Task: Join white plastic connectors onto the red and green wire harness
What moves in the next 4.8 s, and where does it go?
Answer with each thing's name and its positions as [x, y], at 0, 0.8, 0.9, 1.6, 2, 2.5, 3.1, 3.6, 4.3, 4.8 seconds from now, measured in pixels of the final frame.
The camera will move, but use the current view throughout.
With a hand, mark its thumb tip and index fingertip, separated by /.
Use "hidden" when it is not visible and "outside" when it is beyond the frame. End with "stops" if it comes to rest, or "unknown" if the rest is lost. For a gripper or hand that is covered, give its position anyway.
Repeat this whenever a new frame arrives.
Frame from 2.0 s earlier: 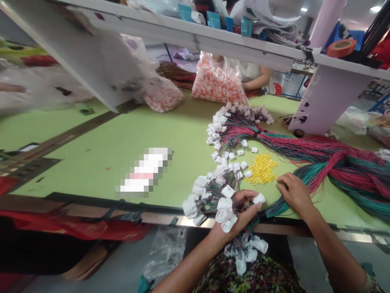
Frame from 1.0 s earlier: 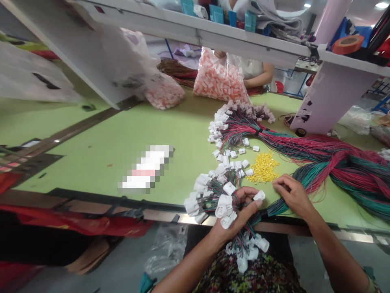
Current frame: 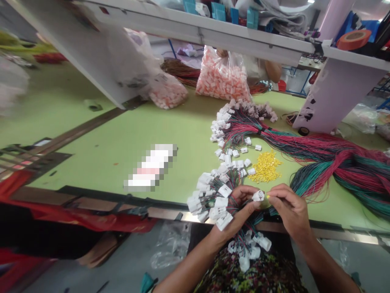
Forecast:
small yellow connector insert: hidden hidden hidden hidden hidden hidden hidden [279, 179] [268, 199] [265, 199]
left hand: [259, 201]/[256, 195] [260, 205]/[258, 199] [260, 206]/[259, 199] [250, 189]/[255, 192] unknown
right hand: [269, 197]/[265, 198] [264, 201]/[262, 202] [264, 201]/[265, 201] [266, 233]/[258, 235] [267, 215]/[262, 211] [268, 205]/[263, 200] [286, 180]/[280, 178] [283, 180]/[278, 181] [270, 196]/[269, 198] [270, 203]/[263, 205]

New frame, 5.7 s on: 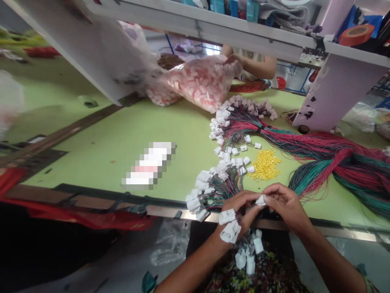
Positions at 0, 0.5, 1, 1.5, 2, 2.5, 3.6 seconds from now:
small yellow connector insert: hidden hidden hidden hidden [275, 179] [266, 198] hidden
left hand: [262, 204]/[264, 200] [261, 192]/[265, 194] [267, 208]/[268, 200] [265, 205]/[267, 199] [262, 200]/[264, 192] [260, 202]/[264, 195] [263, 205]/[263, 198]
right hand: [263, 200]/[263, 196] [262, 251]/[261, 252] [267, 202]/[266, 201] [287, 177]/[283, 176] [277, 179]/[275, 181] [270, 199]/[264, 199] [265, 200]/[263, 195]

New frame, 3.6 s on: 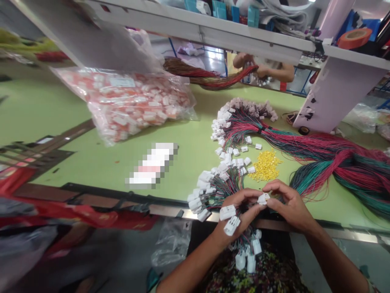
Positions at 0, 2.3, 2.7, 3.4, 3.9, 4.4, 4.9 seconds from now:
small yellow connector insert: hidden hidden hidden hidden [257, 183] [256, 186] [261, 199]
left hand: [264, 205]/[263, 198] [271, 221]/[269, 205] [264, 211]/[262, 201] [259, 211]/[258, 201] [256, 211]/[256, 201] [255, 209]/[254, 200] [256, 207]/[254, 200]
right hand: [265, 200]/[263, 195] [266, 208]/[264, 207] [267, 193]/[263, 192] [261, 185]/[258, 186] [260, 187]/[256, 186] [258, 187]/[255, 191] [266, 200]/[260, 202]

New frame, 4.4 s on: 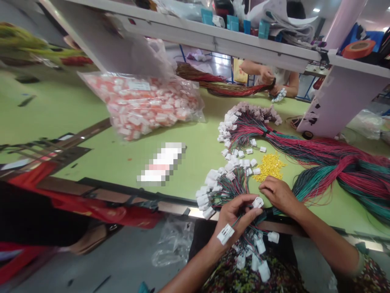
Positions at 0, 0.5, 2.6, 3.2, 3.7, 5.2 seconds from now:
small yellow connector insert: [260, 188] [266, 200] hidden hidden hidden hidden
small yellow connector insert: hidden hidden hidden hidden [274, 182] [265, 199]
right hand: [261, 189]/[259, 193] [271, 201]/[264, 203] [258, 224]/[251, 210] [272, 198]/[270, 202] [278, 186]/[273, 188] [270, 202]/[265, 203]

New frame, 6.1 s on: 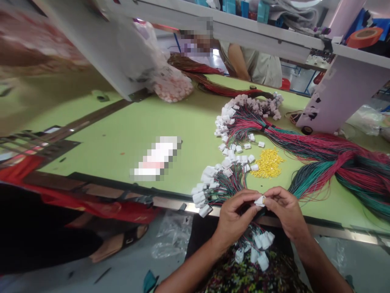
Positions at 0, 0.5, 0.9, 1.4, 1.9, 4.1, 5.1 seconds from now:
red and green wire harness bundle with white connectors: [232, 192] [234, 192] [235, 198] [235, 193] [239, 192] [243, 190] [248, 190]
left hand: [259, 205]/[262, 199] [260, 209]/[266, 201] [222, 222]/[224, 214] [224, 222]/[223, 199] [225, 207]/[226, 196] [220, 186]/[228, 173] [236, 192]/[238, 184]
right hand: [264, 200]/[264, 198] [264, 206]/[265, 202] [266, 254]/[269, 260] [231, 205]/[231, 196] [236, 188]/[235, 185] [237, 175]/[237, 168] [253, 168]/[250, 180]

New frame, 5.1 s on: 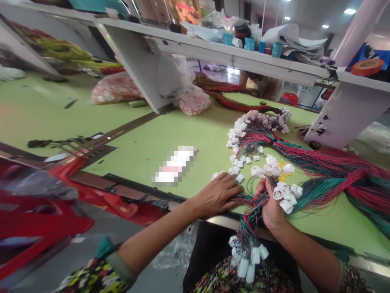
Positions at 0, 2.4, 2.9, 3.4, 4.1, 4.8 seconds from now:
red and green wire harness bundle with white connectors: [256, 202] hidden [252, 205] stops
right hand: [261, 180]/[258, 193] [275, 218]/[277, 203] [279, 197]/[275, 191] [277, 197]/[279, 188] [277, 197]/[273, 191] [281, 195]/[278, 197]

